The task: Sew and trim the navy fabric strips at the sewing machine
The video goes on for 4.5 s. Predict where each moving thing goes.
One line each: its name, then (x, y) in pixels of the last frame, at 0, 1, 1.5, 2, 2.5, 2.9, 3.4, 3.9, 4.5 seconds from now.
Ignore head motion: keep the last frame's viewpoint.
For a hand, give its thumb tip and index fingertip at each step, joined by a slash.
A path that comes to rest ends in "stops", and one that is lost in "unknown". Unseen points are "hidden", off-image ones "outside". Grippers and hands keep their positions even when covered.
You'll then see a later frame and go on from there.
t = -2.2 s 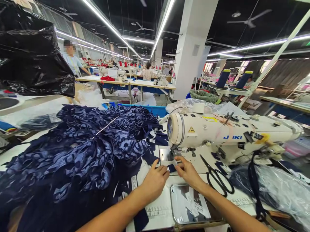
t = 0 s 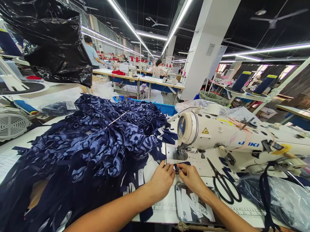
navy fabric strip: (176, 168) (178, 167) (179, 166) (182, 170) (181, 169) (184, 166) (185, 167) (184, 165) (184, 164)
black scissors: (218, 175) (218, 175) (218, 175) (218, 175) (218, 175) (217, 171) (217, 174) (205, 186) (193, 181)
small grey label: (172, 162) (172, 162) (189, 165) (189, 164) hidden hidden hidden (190, 168) (190, 168)
left hand: (171, 181)/(174, 171) (170, 178)/(174, 172) (165, 170)/(172, 175) (171, 170)/(174, 174) (176, 170)/(175, 168) (176, 167)/(174, 171) (177, 168)/(174, 172) stops
right hand: (180, 171)/(173, 167) (181, 170)/(175, 166) (209, 164)/(206, 163) (196, 174)/(192, 171) (191, 164)/(189, 170) (214, 170)/(212, 168) (224, 182)/(223, 182) (210, 196)/(211, 188) (198, 188)/(199, 183)

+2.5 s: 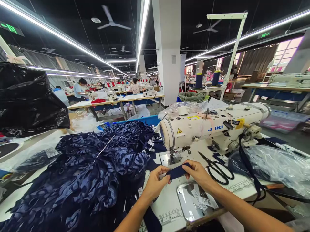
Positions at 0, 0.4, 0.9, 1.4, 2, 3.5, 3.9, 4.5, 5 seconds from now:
navy fabric strip: (175, 173) (177, 169) (178, 170) (175, 168) (174, 168) (173, 167) (171, 166) stops
black scissors: (211, 164) (210, 162) (212, 164) (201, 180) (190, 179) (189, 180) (190, 180) (185, 179) (185, 178)
left hand: (171, 176)/(171, 174) (170, 173)/(170, 177) (171, 174)/(170, 178) (170, 171)/(169, 177) (171, 173)/(170, 179) (170, 174)/(169, 178) (169, 174)/(170, 180) (166, 172)/(165, 179) (167, 173)/(166, 180)
right hand: (182, 165)/(183, 171) (206, 161)/(205, 161) (219, 169)/(219, 170) (207, 188)/(206, 180) (194, 185)/(196, 180) (193, 186)/(194, 179) (194, 185)/(195, 178) (189, 186)/(190, 177) (189, 183)/(192, 175)

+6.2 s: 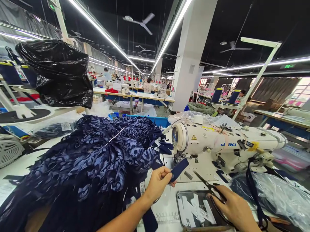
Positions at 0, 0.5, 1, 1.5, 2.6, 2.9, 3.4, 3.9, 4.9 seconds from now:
navy fabric strip: (178, 169) (180, 171) (175, 178) (179, 169) (184, 174) (183, 173) (181, 170) (182, 170) (179, 168)
black scissors: (209, 186) (207, 176) (211, 175) stops
left hand: (176, 173)/(173, 178) (177, 174)/(174, 180) (176, 178)/(177, 185) (175, 172)/(173, 177) (176, 176)/(175, 184) (175, 178)/(175, 185) (175, 175)/(174, 183) (176, 174)/(174, 180) (174, 170)/(172, 177)
right hand: (211, 194)/(213, 193) (206, 179)/(206, 177) (179, 175)/(178, 182) (183, 179)/(183, 186) (175, 181)/(176, 185) (175, 180)/(175, 182) (175, 181)/(174, 182) (200, 178)/(197, 181) (218, 188)/(216, 184)

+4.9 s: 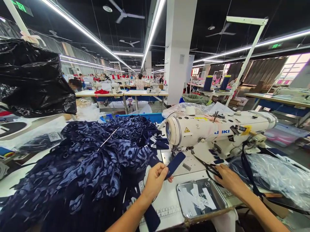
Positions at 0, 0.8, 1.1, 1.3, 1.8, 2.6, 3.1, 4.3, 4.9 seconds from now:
navy fabric strip: (175, 164) (175, 164) (175, 164) (175, 164) (174, 164) (171, 162) (172, 162) (172, 170) (172, 163)
black scissors: (208, 166) (195, 180) (192, 180) (192, 180) (191, 179) (189, 177) (192, 179) (213, 167) (213, 167)
right hand: (216, 175)/(214, 172) (200, 186)/(200, 177) (196, 185)/(196, 178) (195, 186)/(196, 179) (194, 184)/(196, 177) (191, 181)/(193, 173) (192, 187)/(192, 182) (178, 167)/(179, 175) (175, 190)/(177, 199)

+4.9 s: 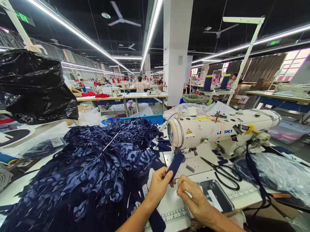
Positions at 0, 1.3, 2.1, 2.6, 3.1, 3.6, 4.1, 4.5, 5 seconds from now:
navy fabric strip: (175, 165) (179, 170) (175, 183) (179, 180) (170, 168) (184, 170) (190, 169) (185, 170) (183, 171)
left hand: (175, 170)/(173, 180) (176, 181)/(178, 187) (175, 183)/(178, 192) (178, 180)/(179, 190) (170, 175)/(172, 182) (178, 177)/(181, 176) (186, 174)/(186, 169) (180, 174)/(181, 167) (179, 168)/(177, 172)
right hand: (180, 193)/(182, 202) (182, 179)/(178, 179) (181, 182)/(180, 190) (186, 179)/(188, 186) (178, 231)/outside (193, 165)/(190, 162) (188, 201)/(189, 203) (191, 170)/(188, 174) (189, 174)/(185, 177)

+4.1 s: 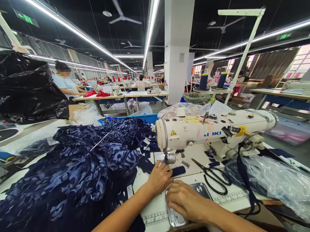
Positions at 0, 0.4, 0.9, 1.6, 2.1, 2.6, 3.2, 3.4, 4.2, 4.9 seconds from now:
navy fabric strip: (177, 171) (172, 173) (170, 174) (171, 174) (175, 170) (181, 178) (172, 173) (169, 169) (167, 161) (166, 162)
left hand: (173, 177)/(173, 172) (165, 177)/(168, 169) (166, 170)/(164, 174) (165, 180)/(167, 176) (164, 174)/(167, 176) (169, 172)/(170, 175) (168, 175)/(168, 177) (164, 174)/(166, 173) (160, 165)/(165, 164) (161, 165)/(165, 163)
right hand: (169, 206)/(170, 207) (177, 173)/(175, 177) (176, 177)/(172, 180) (179, 173)/(177, 176) (179, 174)/(177, 164) (190, 157)/(186, 157) (178, 178)/(173, 179) (176, 174)/(171, 175) (175, 167)/(169, 165) (175, 166)/(168, 164)

